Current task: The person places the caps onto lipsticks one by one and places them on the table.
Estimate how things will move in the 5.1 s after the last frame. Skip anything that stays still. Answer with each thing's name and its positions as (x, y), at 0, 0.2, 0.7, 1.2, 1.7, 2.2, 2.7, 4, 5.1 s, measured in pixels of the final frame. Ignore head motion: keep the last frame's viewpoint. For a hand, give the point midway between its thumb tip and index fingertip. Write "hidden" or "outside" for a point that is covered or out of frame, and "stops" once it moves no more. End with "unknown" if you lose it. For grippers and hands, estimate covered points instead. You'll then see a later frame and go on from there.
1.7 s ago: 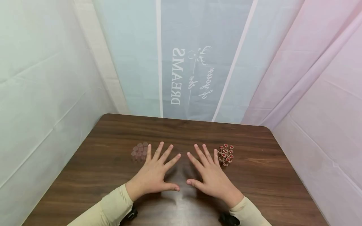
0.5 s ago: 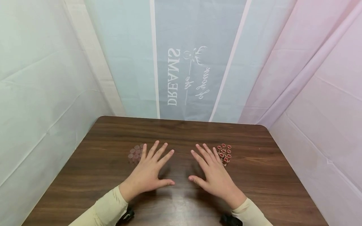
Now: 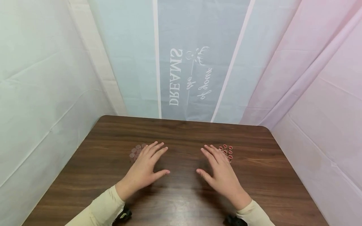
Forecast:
gold lipstick tube: (229, 160) (229, 160) (229, 160) (229, 160) (229, 160) (229, 160) (229, 161) (238, 159) (194, 145)
clear lipstick cap: (132, 157) (132, 157) (132, 157) (132, 157) (132, 157) (131, 158) (131, 158) (128, 152) (144, 158)
left hand: (170, 162) (165, 158) (147, 151) (132, 154) (132, 159) (134, 161) (133, 161) (132, 154) (149, 161)
right hand: (202, 161) (206, 160) (218, 158) (231, 157) (237, 158) (236, 162) (234, 165) (240, 163) (195, 153)

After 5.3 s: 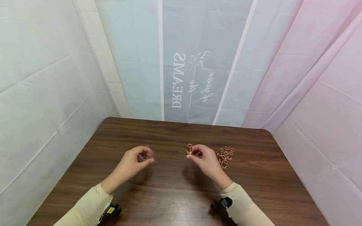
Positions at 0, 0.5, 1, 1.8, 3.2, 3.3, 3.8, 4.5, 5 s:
gold lipstick tube: (189, 150) (187, 150) (185, 152) (185, 155) (183, 154) (184, 154) (185, 151) (176, 140) (171, 139)
clear lipstick cap: (150, 155) (158, 148) (175, 138) (184, 147) (183, 148) (184, 148) (186, 146) (176, 135) (172, 135)
left hand: (154, 160) (161, 150) (178, 141) (187, 151) (181, 157) (178, 158) (157, 156) (142, 147) (138, 146)
right hand: (191, 156) (189, 155) (186, 158) (185, 158) (185, 158) (185, 158) (186, 155) (177, 142) (173, 142)

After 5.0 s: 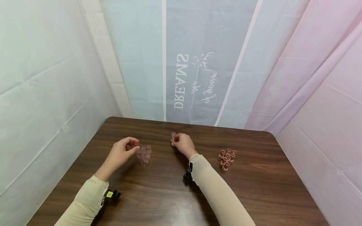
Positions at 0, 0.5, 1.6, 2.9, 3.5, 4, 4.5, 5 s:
gold lipstick tube: (234, 153) (234, 153) (234, 153) (234, 153) (233, 154) (246, 137) (202, 152) (195, 157)
clear lipstick cap: (139, 154) (139, 154) (139, 154) (140, 153) (139, 152) (138, 150) (138, 148) (146, 141)
left hand: (140, 146) (141, 148) (141, 148) (140, 154) (140, 153) (139, 150) (139, 149) (148, 142)
right hand: (175, 142) (177, 139) (207, 151) (237, 156) (236, 159) (246, 142) (202, 158) (195, 162)

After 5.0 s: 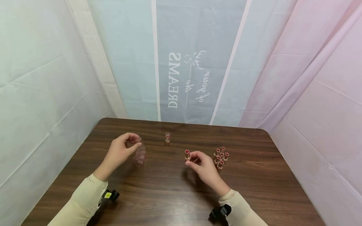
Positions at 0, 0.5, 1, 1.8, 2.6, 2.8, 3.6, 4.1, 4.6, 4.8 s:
gold lipstick tube: (187, 156) (185, 158) (184, 158) (186, 159) (185, 161) (186, 159) (189, 156) (181, 141) (176, 139) (175, 140)
clear lipstick cap: (139, 142) (167, 141) (181, 145) (186, 153) (184, 154) (186, 152) (191, 151) (183, 136) (176, 135) (176, 137)
left hand: (141, 142) (168, 141) (184, 146) (189, 154) (187, 157) (182, 158) (159, 155) (146, 146) (137, 143) (136, 143)
right hand: (189, 162) (187, 164) (186, 165) (186, 163) (185, 165) (186, 164) (190, 162) (182, 145) (177, 143) (177, 144)

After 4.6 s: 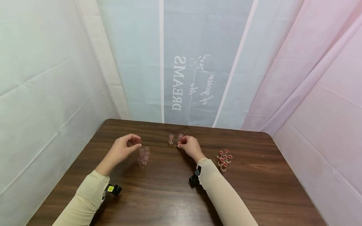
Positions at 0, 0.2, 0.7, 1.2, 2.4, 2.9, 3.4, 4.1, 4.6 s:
gold lipstick tube: (229, 159) (229, 159) (229, 159) (229, 159) (229, 159) (229, 159) (229, 160) (237, 140) (192, 147)
clear lipstick cap: (142, 150) (142, 150) (142, 150) (142, 150) (142, 150) (141, 150) (137, 140) (148, 145) (153, 149)
left hand: (142, 144) (141, 144) (141, 145) (142, 145) (142, 150) (143, 151) (138, 140) (149, 145) (154, 149)
right hand: (181, 145) (180, 145) (183, 142) (204, 145) (235, 151) (236, 162) (231, 165) (237, 145) (193, 153)

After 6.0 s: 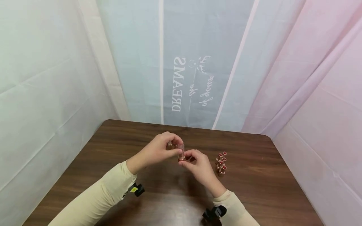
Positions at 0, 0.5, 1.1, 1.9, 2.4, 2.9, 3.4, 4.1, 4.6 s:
gold lipstick tube: (182, 156) (183, 155) (185, 150) (186, 142) stops
clear lipstick cap: (180, 149) (182, 148) (187, 143) (187, 137) stops
left hand: (184, 150) (185, 152) (171, 150) (152, 149) (146, 146) (144, 147) (141, 145) (141, 151) (140, 162)
right hand: (182, 161) (183, 161) (186, 154) (187, 145) (187, 147) (190, 141) (209, 146) (224, 145) (232, 150)

